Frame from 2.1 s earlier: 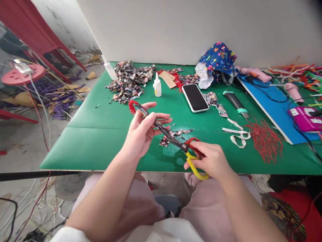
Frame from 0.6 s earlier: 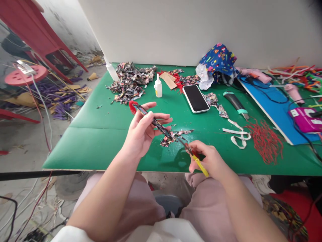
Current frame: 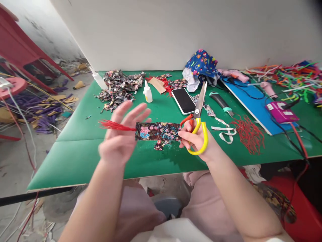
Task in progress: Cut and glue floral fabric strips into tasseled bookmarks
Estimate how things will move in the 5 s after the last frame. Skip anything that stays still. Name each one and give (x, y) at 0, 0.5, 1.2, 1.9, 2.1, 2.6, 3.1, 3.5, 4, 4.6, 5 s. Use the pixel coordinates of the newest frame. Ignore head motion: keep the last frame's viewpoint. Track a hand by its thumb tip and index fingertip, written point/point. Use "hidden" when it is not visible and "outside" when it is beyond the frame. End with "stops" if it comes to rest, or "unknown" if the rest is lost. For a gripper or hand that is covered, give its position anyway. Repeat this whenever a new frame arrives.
floral fabric bookmark with red tassel: (157, 132) (158, 136) (150, 129) (153, 129) (152, 128) (150, 126) (149, 126) (150, 126) (150, 129) stops
scissors with red and yellow handles: (197, 116) (178, 118) (177, 130) (175, 130) (175, 129) (175, 129) stops
left hand: (134, 134)/(129, 104) (161, 135)/(158, 134) (146, 126)/(146, 125) (151, 125)/(151, 121) (151, 125)/(151, 121) (149, 123)/(148, 121) (149, 123)/(148, 121) (149, 123)/(149, 120) (147, 124)/(149, 122) (149, 125)/(150, 125) (151, 125)/(152, 124)
right hand: (177, 133)/(189, 131) (169, 130)/(178, 124) (181, 138)/(186, 130) (181, 138)/(185, 130) (183, 137)/(186, 132) (181, 138)/(185, 131) (182, 136)/(186, 133) (182, 137)/(188, 135) (168, 151)/(183, 132) (173, 141)/(182, 134) (175, 139)/(182, 132)

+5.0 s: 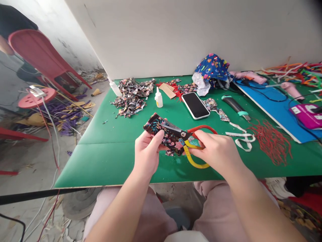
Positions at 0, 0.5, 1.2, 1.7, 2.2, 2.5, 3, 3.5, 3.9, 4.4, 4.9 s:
floral fabric bookmark with red tassel: (165, 134) (164, 133) (165, 136) (164, 141) (166, 138) (170, 143) (177, 144) (177, 144) (176, 146) (176, 146) (154, 138)
scissors with red and yellow handles: (185, 135) (186, 134) (207, 135) (200, 144) (198, 144) (204, 144) (199, 166) (199, 170) (197, 172) (196, 171) (196, 122)
left hand: (165, 131)/(165, 129) (163, 130)/(163, 129) (172, 135)/(166, 134) (176, 142)/(171, 136) (165, 132)/(169, 133) (178, 145)/(178, 140) (186, 145)/(191, 139) (184, 145)/(191, 139) (184, 145)/(193, 140) (184, 145)/(191, 140) (160, 140)/(159, 133)
right hand: (188, 145)/(195, 138) (191, 142)/(195, 141) (186, 144)/(194, 141) (193, 143)/(193, 142) (193, 142)/(195, 144) (194, 142)/(194, 139) (196, 144)/(198, 153) (195, 145)/(199, 156) (194, 145)/(198, 158) (194, 147)/(197, 158) (201, 132)/(200, 127)

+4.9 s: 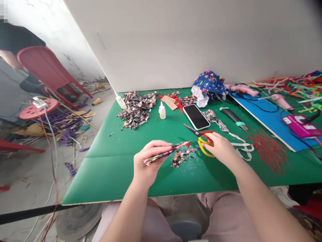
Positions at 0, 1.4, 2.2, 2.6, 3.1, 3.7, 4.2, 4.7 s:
floral fabric bookmark with red tassel: (165, 153) (141, 134) (146, 136) (154, 136) (160, 138) (161, 138) (165, 141) (165, 154)
scissors with red and yellow handles: (199, 134) (194, 142) stops
white glue bottle with yellow label: (163, 112) (194, 121) (187, 129) (196, 135) (203, 136) (201, 138) (208, 137) (196, 135)
white glue nozzle cap: (162, 105) (185, 136) (187, 142) (192, 150) (200, 152) (197, 151) (203, 151) (183, 141)
left hand: (169, 155)/(170, 149) (142, 135)/(141, 133) (147, 135)/(147, 133) (157, 137)/(156, 136) (165, 138)/(162, 138) (165, 138)/(163, 138) (166, 139)/(154, 126) (173, 145)/(172, 131)
right hand: (204, 143)/(202, 138) (198, 117)/(202, 115) (184, 125)/(184, 121) (194, 128)/(188, 128) (212, 123)/(195, 127) (208, 127)/(198, 127) (204, 129)/(199, 128) (204, 126)/(197, 132)

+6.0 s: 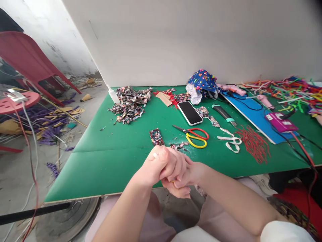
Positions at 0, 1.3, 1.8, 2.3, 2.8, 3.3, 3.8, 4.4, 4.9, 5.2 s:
white glue bottle with yellow label: hidden (175, 139) (173, 138) (173, 135) (176, 134) (183, 125) (182, 126) (169, 131) (181, 131) (180, 134)
white glue nozzle cap: hidden (159, 132) (154, 131) (148, 129) (146, 132) (131, 134) (137, 132) (143, 130) stops
left hand: (166, 147)/(158, 179) (168, 135)/(167, 129) (161, 129)/(161, 127) (146, 124)/(152, 127) (140, 123)/(149, 127) (139, 133)/(134, 127) (151, 136)/(148, 131) (159, 140)/(156, 131) (152, 133)/(148, 120) (154, 134)/(151, 119)
right hand: (165, 189)/(180, 188) (171, 145)/(174, 135) (169, 146)/(176, 131) (172, 140)/(174, 131) (178, 139)/(176, 128) (188, 127)/(182, 121) (184, 128)/(181, 122) (168, 135)/(168, 132) (182, 138)/(178, 125) (182, 142)/(177, 127)

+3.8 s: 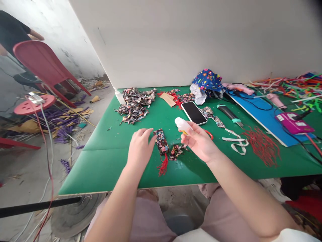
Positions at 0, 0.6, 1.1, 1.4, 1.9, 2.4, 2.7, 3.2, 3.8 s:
floral fabric bookmark with red tassel: (161, 142) (161, 139) (153, 136) (155, 137) (151, 135) stops
white glue bottle with yellow label: (184, 126) (172, 131) (184, 132) (182, 134) (181, 136) (181, 135) (181, 137) (182, 136) (197, 122)
white glue nozzle cap: (140, 132) (147, 130) stops
left hand: (154, 136)/(152, 131) (162, 140)/(159, 131) (155, 134)/(151, 121) (157, 134)/(154, 119) (154, 137)/(150, 119) (156, 137)/(150, 118) (155, 137)/(149, 118) (155, 136)/(149, 118) (162, 138)/(158, 123)
right hand: (186, 129)/(184, 123) (170, 135)/(171, 132) (184, 139)/(181, 126) (184, 142)/(180, 128) (184, 144)/(179, 130) (183, 144)/(178, 130) (183, 147)/(179, 131) (184, 145)/(180, 130) (197, 135)/(191, 124)

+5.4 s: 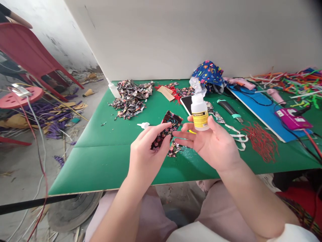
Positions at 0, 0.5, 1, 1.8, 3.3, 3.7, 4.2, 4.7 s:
floral fabric bookmark with red tassel: (167, 130) (164, 134) (172, 132) (168, 150) (167, 154) (166, 153) (168, 153) (169, 155)
white glue bottle with yellow label: (200, 114) (204, 118) (204, 127) (197, 173) (196, 172) (195, 177) (196, 167) (197, 152)
left hand: (169, 138)/(171, 125) (169, 133)/(165, 127) (180, 141)/(178, 134) (171, 158)/(179, 146) (169, 160)/(179, 153) (169, 160)/(177, 153) (171, 160)/(178, 153) (174, 160)/(183, 156)
right hand: (209, 116)/(193, 119) (195, 132)/(194, 122) (183, 134)/(194, 127) (189, 156)/(185, 160) (184, 157)/(187, 158) (183, 160)/(185, 163) (182, 154)/(186, 154) (181, 153)/(187, 145)

